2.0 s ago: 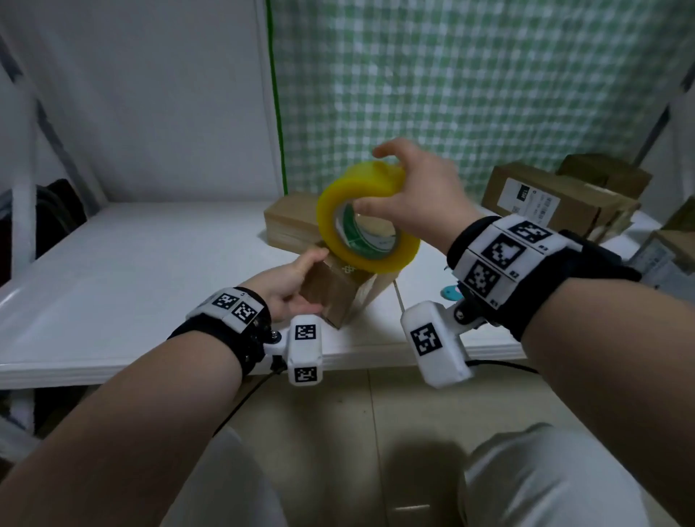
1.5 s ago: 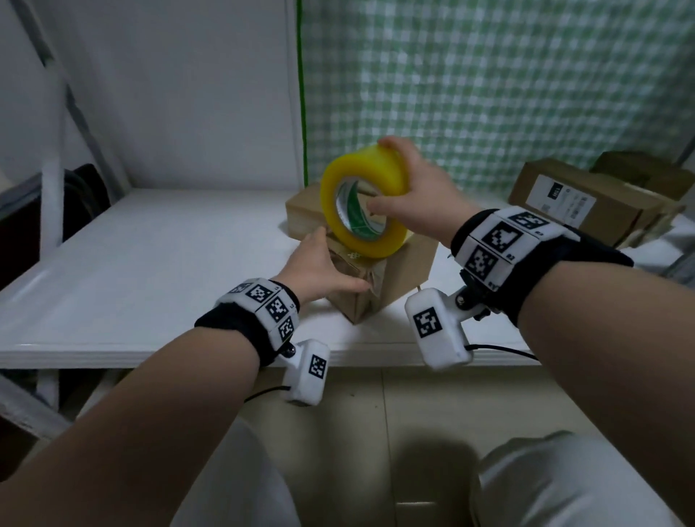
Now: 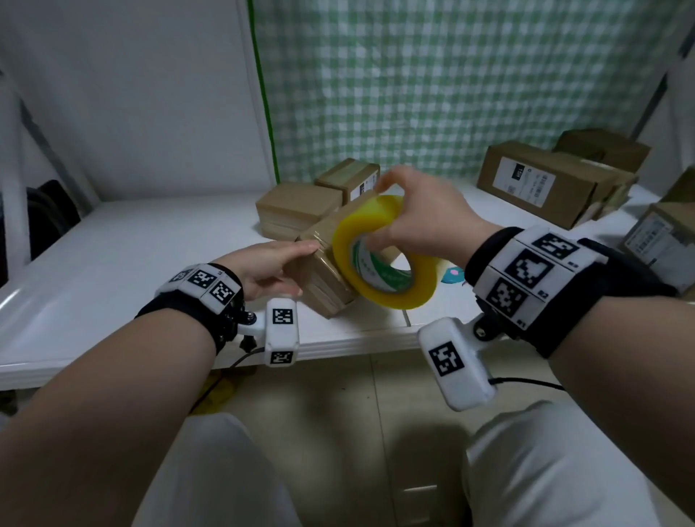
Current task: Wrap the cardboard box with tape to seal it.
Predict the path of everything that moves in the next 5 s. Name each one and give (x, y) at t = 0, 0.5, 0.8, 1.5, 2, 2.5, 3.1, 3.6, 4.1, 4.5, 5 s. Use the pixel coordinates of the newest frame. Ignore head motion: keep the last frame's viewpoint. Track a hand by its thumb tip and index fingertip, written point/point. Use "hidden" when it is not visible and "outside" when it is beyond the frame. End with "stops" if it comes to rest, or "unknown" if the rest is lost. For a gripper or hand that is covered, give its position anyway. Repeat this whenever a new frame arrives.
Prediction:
yellow tape roll: (386, 252) (331, 222) (320, 219) (387, 265) (387, 294) (414, 296) (438, 354) (426, 322) (370, 237) (343, 213) (381, 246)
brown cardboard box with small barcode: (337, 266) (326, 274) (326, 274) (324, 257) (344, 244) (351, 248) (383, 272) (378, 273) (326, 262) (320, 248) (336, 236)
left hand: (317, 251)/(319, 257) (321, 277)/(315, 242) (310, 279)/(310, 237) (305, 282)/(315, 225) (339, 303)/(323, 227) (348, 293)/(327, 226) (362, 313)/(355, 238) (365, 295)/(356, 240) (323, 238)/(330, 207) (343, 264)/(303, 190) (347, 266)/(322, 203)
right hand: (362, 241)/(372, 188) (311, 200)/(321, 155) (311, 207)/(320, 151) (366, 253)/(358, 202) (368, 280)/(359, 230) (385, 282)/(373, 236) (407, 336)/(394, 285) (406, 316)/(407, 253) (352, 211)/(350, 185) (332, 183)/(328, 160) (362, 216)/(359, 201)

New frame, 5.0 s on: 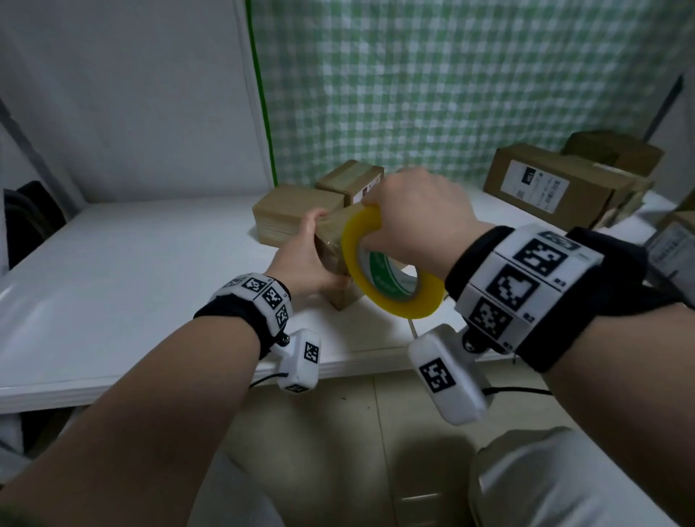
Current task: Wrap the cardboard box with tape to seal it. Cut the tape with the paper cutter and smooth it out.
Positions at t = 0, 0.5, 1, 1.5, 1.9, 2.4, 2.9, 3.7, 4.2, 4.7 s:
yellow tape roll: (392, 262) (401, 319) (391, 309) (393, 311) (392, 307) (381, 309) (383, 311) (371, 326) stops
brown cardboard box with small barcode: (342, 250) (380, 241) (401, 236) (406, 248) stops
small teal paper cutter: hidden hidden hidden (455, 295) (463, 309) (400, 214) (381, 210) (386, 216) (380, 234) (371, 243)
left hand: (352, 280)/(325, 211) (360, 281)/(335, 223) (342, 249)/(343, 211) (376, 260)/(375, 255) (371, 260)/(374, 260) (371, 260)/(379, 262) (372, 264)/(381, 269) (370, 277)/(381, 278) (372, 272)/(382, 279) (368, 272)/(378, 279)
right hand: (372, 230)/(368, 211) (382, 291)/(383, 272) (393, 243)/(392, 259) (454, 300)/(449, 290) (463, 316)/(461, 308) (399, 208)/(379, 202) (364, 242)/(360, 220) (381, 215)/(373, 204) (373, 236)/(369, 220) (364, 248)/(360, 234)

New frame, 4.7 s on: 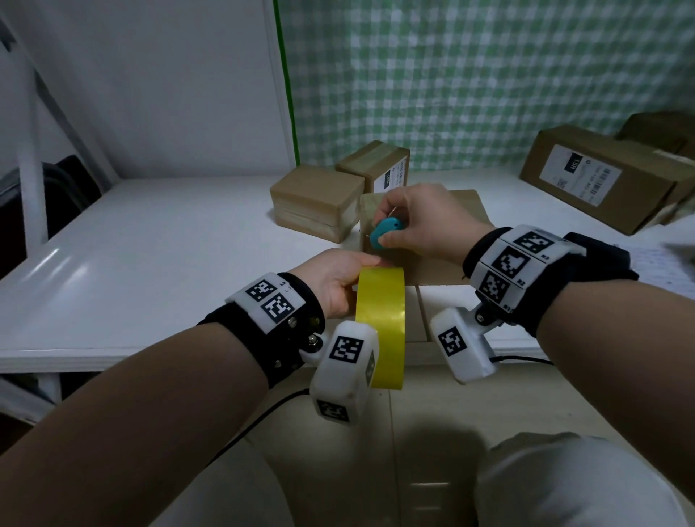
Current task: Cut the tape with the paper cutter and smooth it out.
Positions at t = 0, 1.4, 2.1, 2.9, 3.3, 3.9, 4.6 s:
yellow tape roll: (381, 324) (333, 342) (329, 350) (269, 298) (276, 291) stops
small teal paper cutter: (384, 233) (396, 224) (395, 249) (459, 254) hidden hidden (502, 271)
left hand: (381, 263)/(390, 271) (361, 259)/(366, 259) (365, 264)/(354, 235) (303, 289)/(318, 238) (400, 227)/(372, 195) (396, 250)/(372, 210) (411, 248)/(401, 198)
right hand: (377, 237)/(374, 223) (376, 234)/(373, 224) (358, 248)/(356, 243) (442, 237)/(432, 218) (447, 225)/(457, 209) (460, 216)/(466, 219) (482, 220)/(497, 195)

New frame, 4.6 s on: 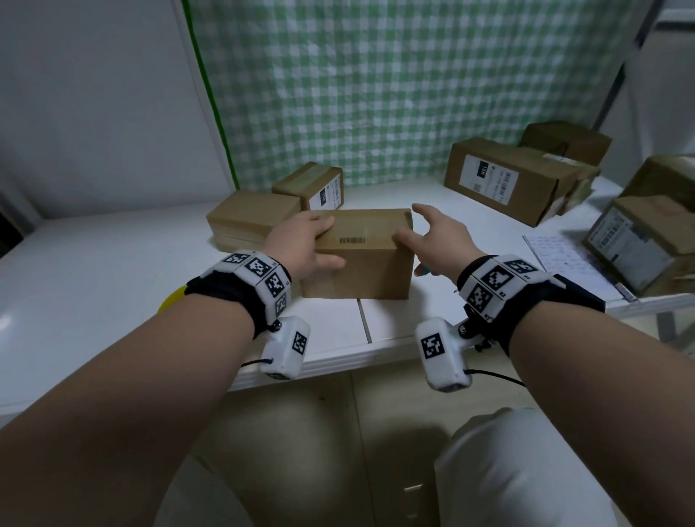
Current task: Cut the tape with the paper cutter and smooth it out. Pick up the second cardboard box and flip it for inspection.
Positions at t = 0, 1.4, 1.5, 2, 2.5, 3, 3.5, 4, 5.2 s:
brown cardboard box with small barcode: (359, 253) (386, 273) (387, 258) (432, 203) (433, 200) (418, 200) stops
brown cardboard box with dark scuff marks: (252, 219) (252, 219) (252, 219) (252, 219) (268, 220) (295, 227) (337, 232) (361, 233) (325, 236)
small teal paper cutter: (425, 269) (464, 307) (461, 295) (440, 243) (394, 245) (346, 248) (397, 262) (409, 273) (400, 256)
left hand: (344, 258)/(331, 214) (342, 260)/(348, 268) (337, 244)/(344, 245) (298, 197)/(304, 191) (262, 207)/(234, 202) (277, 221)/(271, 229) (302, 213)/(310, 199) (321, 245)/(318, 190) (282, 224)/(281, 225)
right hand: (400, 227)/(412, 204) (432, 244)/(434, 265) (433, 234)/(438, 247) (445, 196)/(445, 228) (448, 202)/(456, 222) (330, 223)/(332, 233) (391, 237)/(384, 247) (404, 264)/(401, 244) (384, 240)/(378, 223)

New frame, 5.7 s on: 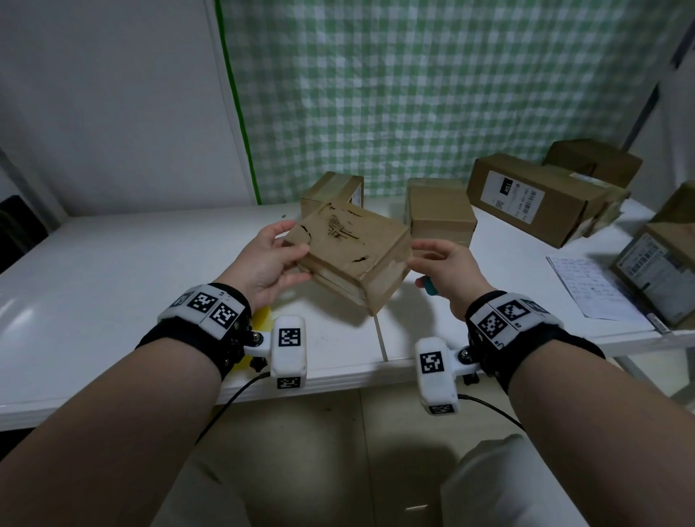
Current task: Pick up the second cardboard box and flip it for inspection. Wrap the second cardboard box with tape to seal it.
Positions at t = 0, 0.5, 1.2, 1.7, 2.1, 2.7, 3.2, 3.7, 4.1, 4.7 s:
yellow tape roll: (258, 324) (258, 324) (258, 324) (258, 324) (224, 327) (233, 295) (304, 285) (358, 275) (403, 250) (466, 231)
brown cardboard box with dark scuff marks: (351, 253) (363, 256) (362, 279) (357, 290) stops
small teal paper cutter: (429, 286) (434, 288) (430, 299) (430, 312) stops
left hand: (308, 251)/(299, 226) (323, 265)/(318, 236) (318, 277)/(316, 275) (279, 290)/(274, 272) (263, 308)/(269, 300) (241, 245)/(243, 233) (280, 215)/(274, 216) (310, 201)/(309, 217) (293, 180)/(299, 192) (275, 224)/(275, 213)
right hand: (407, 260)/(408, 246) (410, 237)/(413, 236) (400, 279)/(402, 255) (434, 298)/(419, 283) (431, 296)/(422, 272) (309, 263)/(310, 271) (307, 250)/(313, 260) (347, 287)/(352, 235) (397, 246)/(398, 178) (478, 197)/(457, 156)

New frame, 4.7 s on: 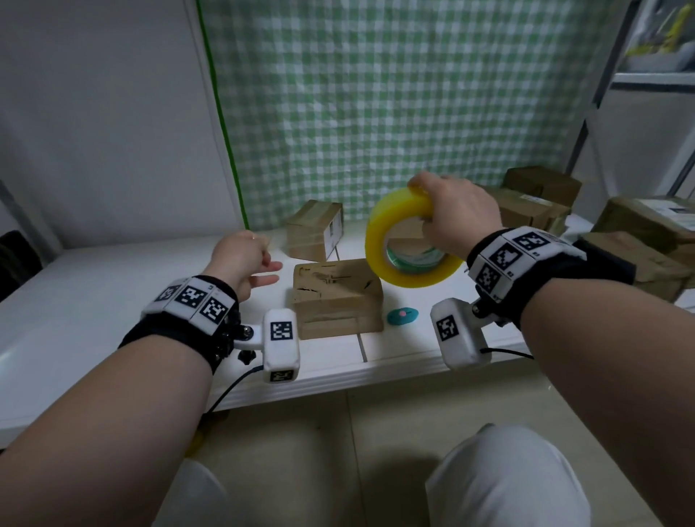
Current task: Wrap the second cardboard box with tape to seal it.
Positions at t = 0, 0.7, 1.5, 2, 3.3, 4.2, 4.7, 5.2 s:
yellow tape roll: (415, 238) (397, 254) (364, 256) (353, 255) (329, 262) (381, 245) (418, 243) (430, 271)
left hand: (263, 244)/(264, 235) (278, 283)/(281, 289) (274, 292)/(275, 298) (282, 306)/(284, 312) (309, 280)/(311, 286) (366, 310)/(350, 266) (358, 311)/(347, 256) (359, 310)/(345, 256)
right hand: (430, 214)/(411, 182) (418, 229)/(393, 211) (377, 224)/(354, 215) (357, 234)/(345, 231) (346, 235)/(337, 236) (397, 235)/(403, 200) (438, 239)/(435, 214) (446, 267)/(444, 246)

